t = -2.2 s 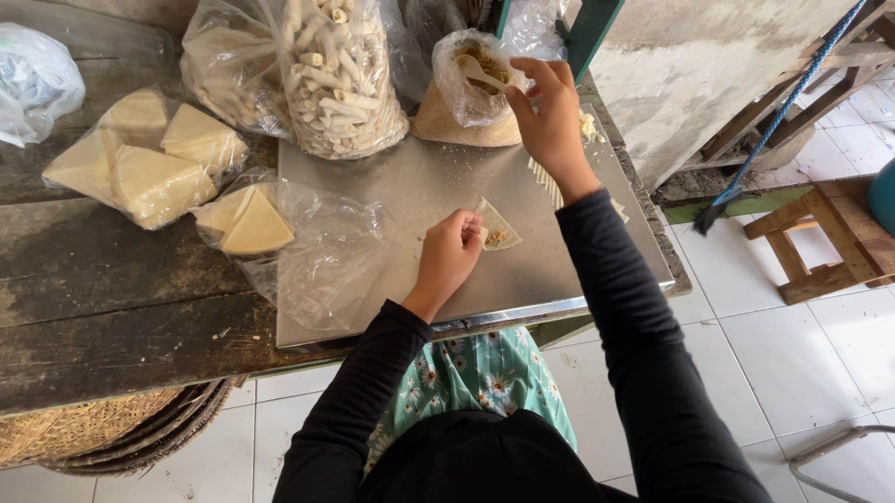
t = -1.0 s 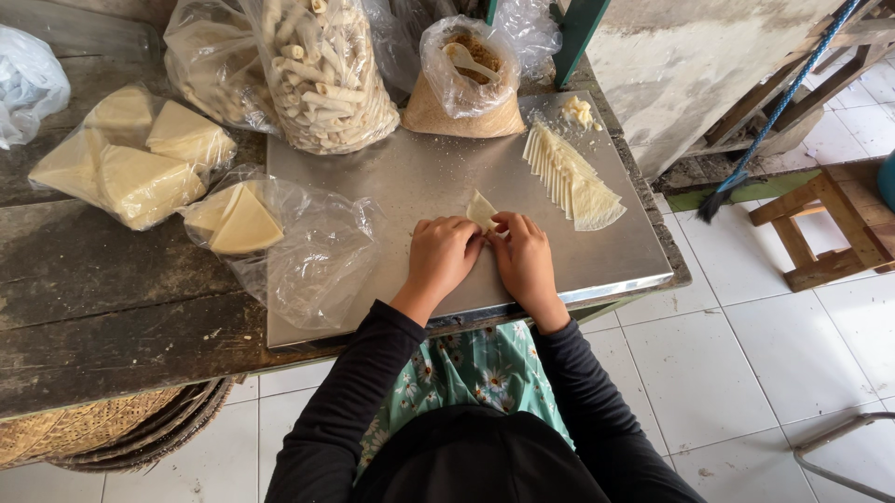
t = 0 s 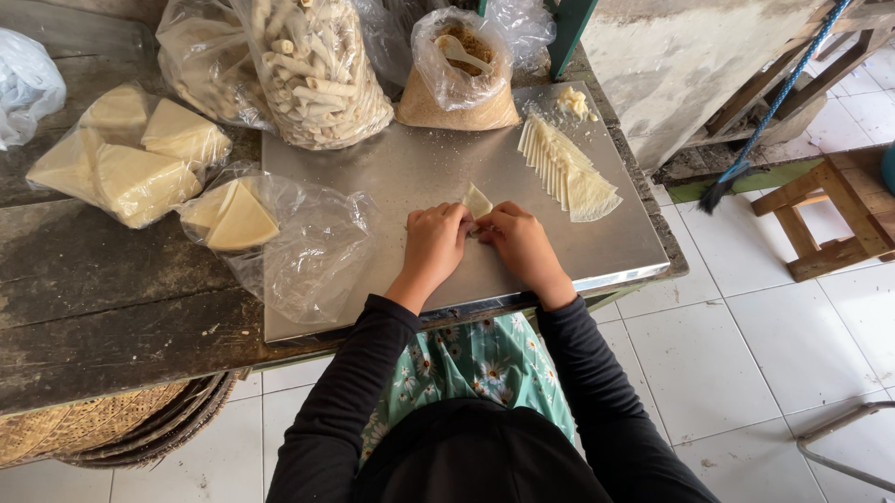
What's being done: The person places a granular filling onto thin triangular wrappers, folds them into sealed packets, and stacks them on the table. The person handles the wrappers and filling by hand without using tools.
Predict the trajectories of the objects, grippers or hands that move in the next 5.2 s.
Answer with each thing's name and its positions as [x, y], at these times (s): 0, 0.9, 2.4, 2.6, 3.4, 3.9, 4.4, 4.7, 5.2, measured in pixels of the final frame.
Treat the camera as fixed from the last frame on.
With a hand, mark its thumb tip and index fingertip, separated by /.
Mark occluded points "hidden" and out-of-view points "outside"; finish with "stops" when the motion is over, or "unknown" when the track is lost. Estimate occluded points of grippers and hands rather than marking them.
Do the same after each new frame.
left hand: [469, 224]/[469, 222] [468, 211]/[468, 211] [466, 205]/[462, 206] [468, 213]/[465, 209] [461, 177]/[453, 166] [457, 101]/[447, 99] [372, 20]/[380, 20] [544, 207]/[554, 210] [573, 202]/[574, 193]
right hand: [483, 235]/[479, 222] [484, 214]/[492, 209] [480, 207]/[485, 203] [484, 210]/[487, 207] [470, 175]/[486, 168] [532, 188]/[539, 190] [585, 203]/[592, 197] [576, 224]/[578, 216] [587, 202]/[591, 196]

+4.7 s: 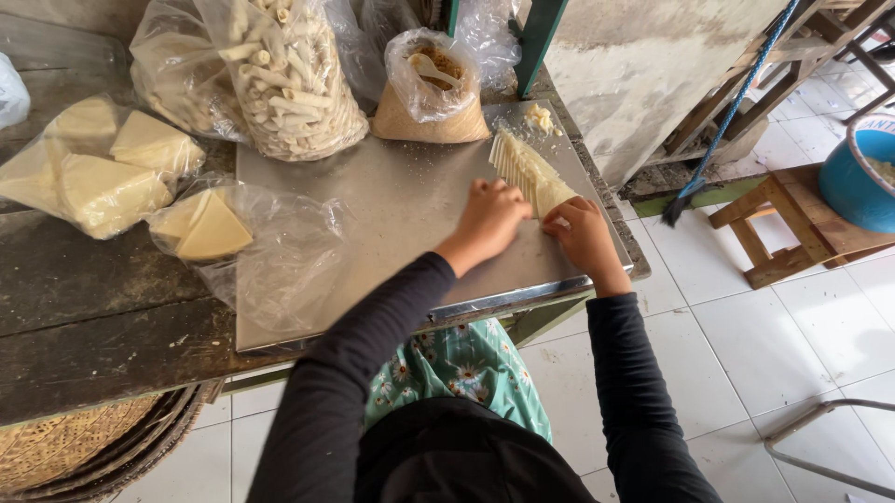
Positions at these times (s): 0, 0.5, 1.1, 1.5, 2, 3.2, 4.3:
small pale spoon: [429, 68] [429, 68] [429, 68] [436, 72] [433, 56] [488, 148] [475, 248]
thin triangular pastry wrapper: [557, 200] [555, 193] [462, 203] [468, 226] [468, 226] [460, 236] [460, 236]
left hand: [516, 211]/[526, 213] [544, 207]/[544, 198] [461, 198]/[451, 190] [444, 224]/[441, 208] [449, 236]/[434, 225] [442, 242]/[436, 229] [439, 240]/[433, 227]
right hand: [547, 227]/[549, 220] [557, 206]/[560, 201] [481, 191]/[475, 185] [458, 85]/[468, 75] [449, 41]/[453, 37] [532, 136]/[518, 140] [504, 267]/[494, 256]

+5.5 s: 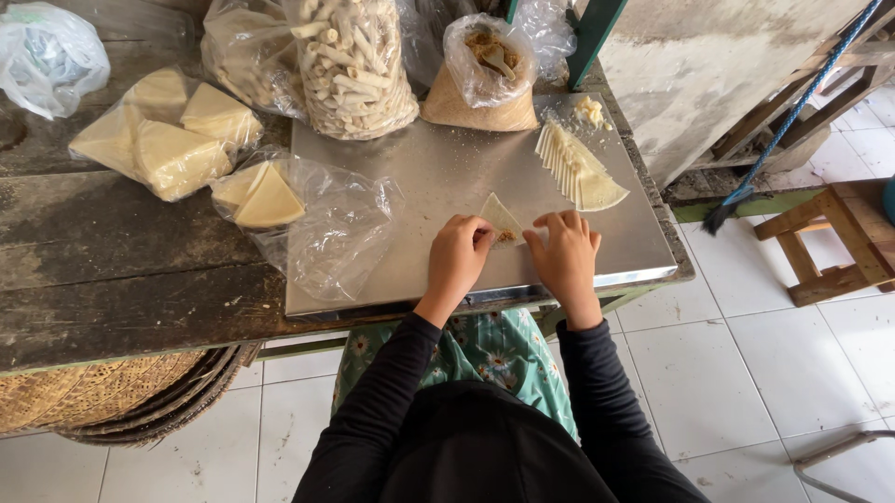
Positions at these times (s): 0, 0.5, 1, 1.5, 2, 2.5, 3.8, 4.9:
thin triangular pastry wrapper: [501, 224] [497, 220] [495, 216] [494, 216] [493, 222] [497, 215] [495, 233] [438, 158]
left hand: [492, 234]/[489, 231] [493, 236]/[488, 231] [493, 236]/[489, 227] [490, 230]/[489, 228] [490, 222]/[488, 220] [491, 225]/[486, 226] [488, 230]/[482, 230] [440, 155]/[428, 156]
right hand: [528, 230]/[537, 222] [517, 231]/[522, 224] [507, 235]/[502, 228] [502, 246]/[499, 232] [499, 223]/[503, 217] [502, 225]/[508, 225] [505, 230]/[508, 226] [601, 204]/[604, 194]

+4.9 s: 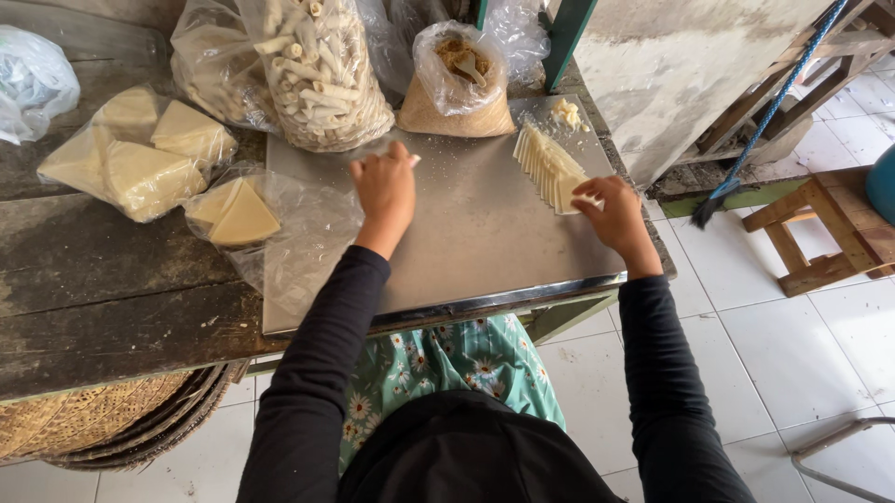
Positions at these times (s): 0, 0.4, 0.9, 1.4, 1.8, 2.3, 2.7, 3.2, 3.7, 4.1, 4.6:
small pale spoon: [468, 66] [468, 66] [468, 66] [468, 66] [468, 66] [465, 67] [457, 49] [466, 52] [513, 74] [503, 196] [492, 218]
thin triangular pastry wrapper: [411, 162] [386, 176] stops
thin triangular pastry wrapper: [572, 194] [569, 191] [572, 188] [586, 151] [472, 187] [486, 211] stops
left hand: [414, 159]/[401, 160] [499, 208]/[504, 195] [539, 223]/[551, 216] [541, 220]/[547, 214] [475, 195]/[468, 192] [468, 207]/[464, 197] [469, 207]/[463, 195] [464, 207]/[458, 194] stops
right hand: [576, 201]/[578, 191] [569, 208]/[569, 202] [568, 208]/[568, 201] [603, 131]/[605, 129] [490, 165]/[487, 160] [475, 74]/[486, 69] [463, 36]/[468, 30] [499, 31]/[491, 35] [560, 63]/[550, 65] [547, 181]/[537, 182] [521, 231]/[512, 222]

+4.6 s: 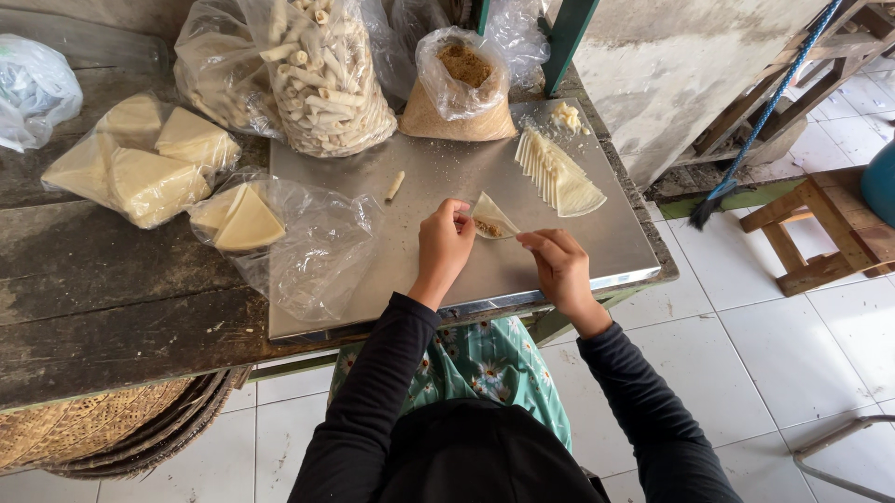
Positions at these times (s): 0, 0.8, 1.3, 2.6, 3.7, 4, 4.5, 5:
small pale spoon: [503, 231] [508, 213] [503, 57] [482, 73] stops
left hand: [471, 219]/[466, 207] [475, 220]/[470, 209] [473, 220]/[473, 210] [484, 230]/[482, 229] [476, 219]/[476, 222] [479, 212]/[473, 210] [478, 208]/[474, 208] [483, 210]/[480, 212]
right hand: [533, 243]/[524, 235] [551, 208]/[544, 206] [545, 63]/[540, 61] [495, 231]/[492, 220] [493, 223]/[493, 220] [488, 216]/[493, 211] stops

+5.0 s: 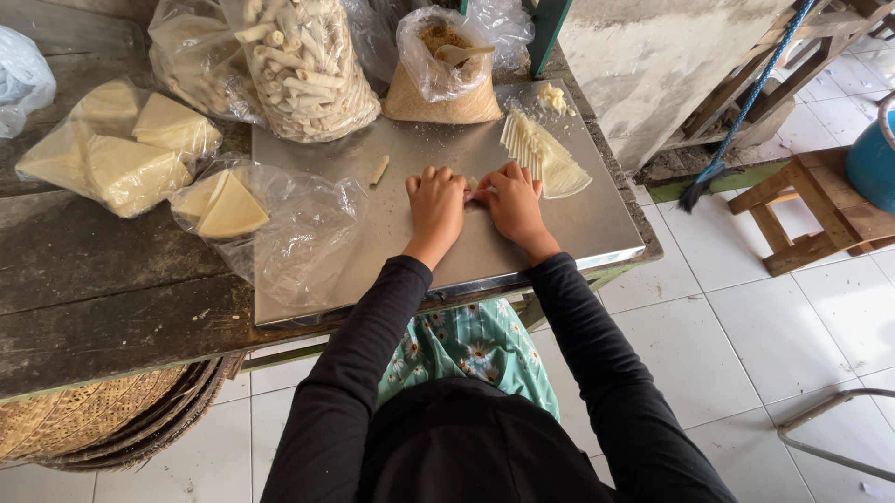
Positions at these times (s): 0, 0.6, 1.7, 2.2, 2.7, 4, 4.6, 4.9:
small pale spoon: [460, 53] [460, 53] [460, 53] [460, 53] [460, 53] [426, 26] [447, 42] [453, 32]
thin triangular pastry wrapper: [473, 191] [469, 179] [354, 178] stops
thin triangular pastry wrapper: hidden [563, 171] [569, 167] [586, 114] [477, 178] [474, 189] stops
left hand: [468, 192]/[465, 194] [462, 169]/[445, 161] [509, 195]/[518, 173] [561, 210]/[545, 170] [440, 206]/[416, 169] [453, 193]/[445, 190] [449, 192]/[443, 178] [454, 194]/[443, 179]
right hand: [478, 196]/[483, 192] [469, 168]/[482, 160] [584, 159]/[583, 158] [594, 91]/[591, 89] [472, 195]/[466, 190] [431, 36]/[438, 26] [470, 12]/[468, 21] [492, 12]/[484, 16]

